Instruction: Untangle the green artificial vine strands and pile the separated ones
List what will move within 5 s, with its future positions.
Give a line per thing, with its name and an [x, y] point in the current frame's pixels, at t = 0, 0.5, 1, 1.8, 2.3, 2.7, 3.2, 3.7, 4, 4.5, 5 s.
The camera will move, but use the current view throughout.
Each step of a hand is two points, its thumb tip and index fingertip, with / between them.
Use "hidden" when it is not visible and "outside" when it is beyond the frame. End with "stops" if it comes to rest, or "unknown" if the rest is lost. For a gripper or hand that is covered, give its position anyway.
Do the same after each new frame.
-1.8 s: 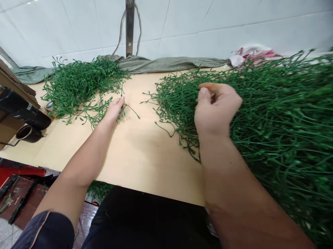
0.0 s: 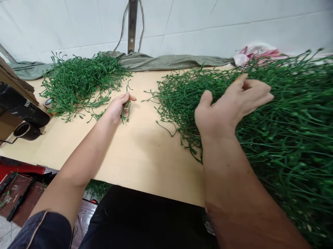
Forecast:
small green vine sprig: [126, 104] [143, 104] [138, 104] [141, 105] [144, 106] [141, 106] [141, 106] [139, 104] [138, 102] [140, 101] [144, 107]
left hand: [131, 90]/[134, 100] [148, 94]/[154, 101] [141, 93]/[143, 103] [141, 89]/[141, 104] [149, 110]/[143, 110] [141, 114]/[143, 109] [144, 108]/[144, 110] [136, 108]/[136, 110] [138, 105]/[139, 108] [142, 103]/[143, 104] [147, 107]/[142, 113]
right hand: [199, 100]/[241, 77] [140, 112]/[140, 110] [148, 111]/[148, 121] [147, 113]/[142, 119] [152, 109]/[149, 115] [150, 112]/[150, 116] [151, 110]/[151, 117] [143, 118]/[149, 126] [156, 108]/[156, 116] [155, 110]/[157, 118] [155, 111]/[156, 107]

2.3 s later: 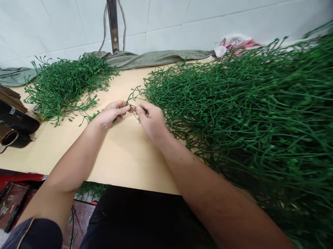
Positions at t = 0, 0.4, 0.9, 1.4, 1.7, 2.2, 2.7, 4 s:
left hand: [133, 109]/[128, 109] [128, 113]/[129, 109] [130, 107]/[130, 109] [124, 107]/[123, 110] [125, 104]/[126, 107] [127, 102]/[128, 103] [133, 106]/[128, 112] unknown
right hand: [136, 107]/[135, 114] [136, 111]/[136, 115] [136, 108]/[137, 116] [127, 117]/[134, 125] [139, 106]/[140, 114] [139, 108]/[142, 116] [140, 109]/[141, 105] [147, 102]/[148, 103]

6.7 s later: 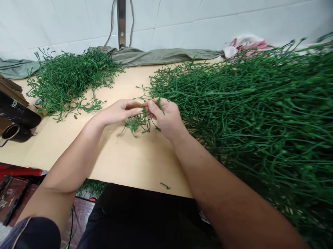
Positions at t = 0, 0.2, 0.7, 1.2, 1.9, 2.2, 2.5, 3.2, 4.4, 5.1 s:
long green vine strand: [156, 105] [158, 102] [160, 99] [146, 100] [144, 100] [150, 96] [150, 98] [154, 96] [166, 91] [147, 90]
left hand: [144, 110]/[146, 109] [140, 112]/[141, 113] [135, 100]/[135, 104] [144, 104]/[140, 111] [114, 94]/[112, 102] [139, 96]/[136, 94] [155, 100]/[149, 111] [146, 105]/[145, 109] [165, 114]/[154, 123] [134, 106]/[138, 106]
right hand: [144, 101]/[145, 106] [149, 95]/[147, 105] [148, 95]/[151, 102] [143, 104]/[147, 111] [142, 103]/[149, 118] [150, 94]/[148, 108] [149, 95]/[149, 109] [154, 92]/[155, 106] [167, 83]/[165, 98] [151, 96]/[152, 109]

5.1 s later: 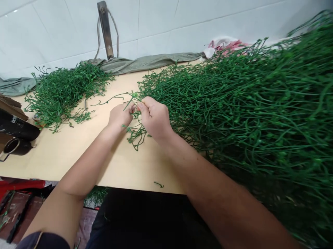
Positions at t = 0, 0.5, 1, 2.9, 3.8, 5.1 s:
long green vine strand: [134, 97] [152, 94] [145, 97] hidden [147, 93] [181, 81]
left hand: [126, 112]/[129, 112] [128, 102]/[129, 98] [144, 103]/[145, 118] [143, 103]/[130, 124] [128, 101]/[126, 98] [138, 102]/[137, 109]
right hand: [136, 103]/[138, 114] [156, 88]/[152, 102] [146, 95]/[148, 108] unknown

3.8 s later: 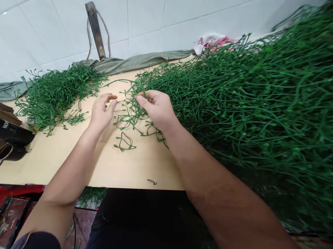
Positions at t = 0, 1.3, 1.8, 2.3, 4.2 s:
long green vine strand: [137, 93] [169, 80] [167, 80] [143, 92] [156, 80]
left hand: [120, 101]/[118, 99] [129, 102]/[128, 109] [121, 102]/[114, 97] [144, 112]/[141, 125] [133, 104]/[133, 104]
right hand: [133, 97]/[137, 99] [176, 67]/[167, 88] [168, 75]/[162, 92] [142, 91]/[144, 102] [154, 77]/[156, 93]

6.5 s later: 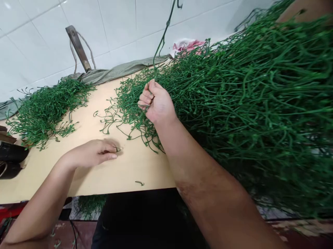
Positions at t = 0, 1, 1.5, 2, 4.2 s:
long green vine strand: [155, 75] [135, 89] [164, 75] [142, 78] [187, 65]
right hand: [146, 71]/[147, 89] [135, 78]/[138, 96] [163, 74]/[159, 88] [144, 75]/[146, 92] [195, 51]/[182, 81]

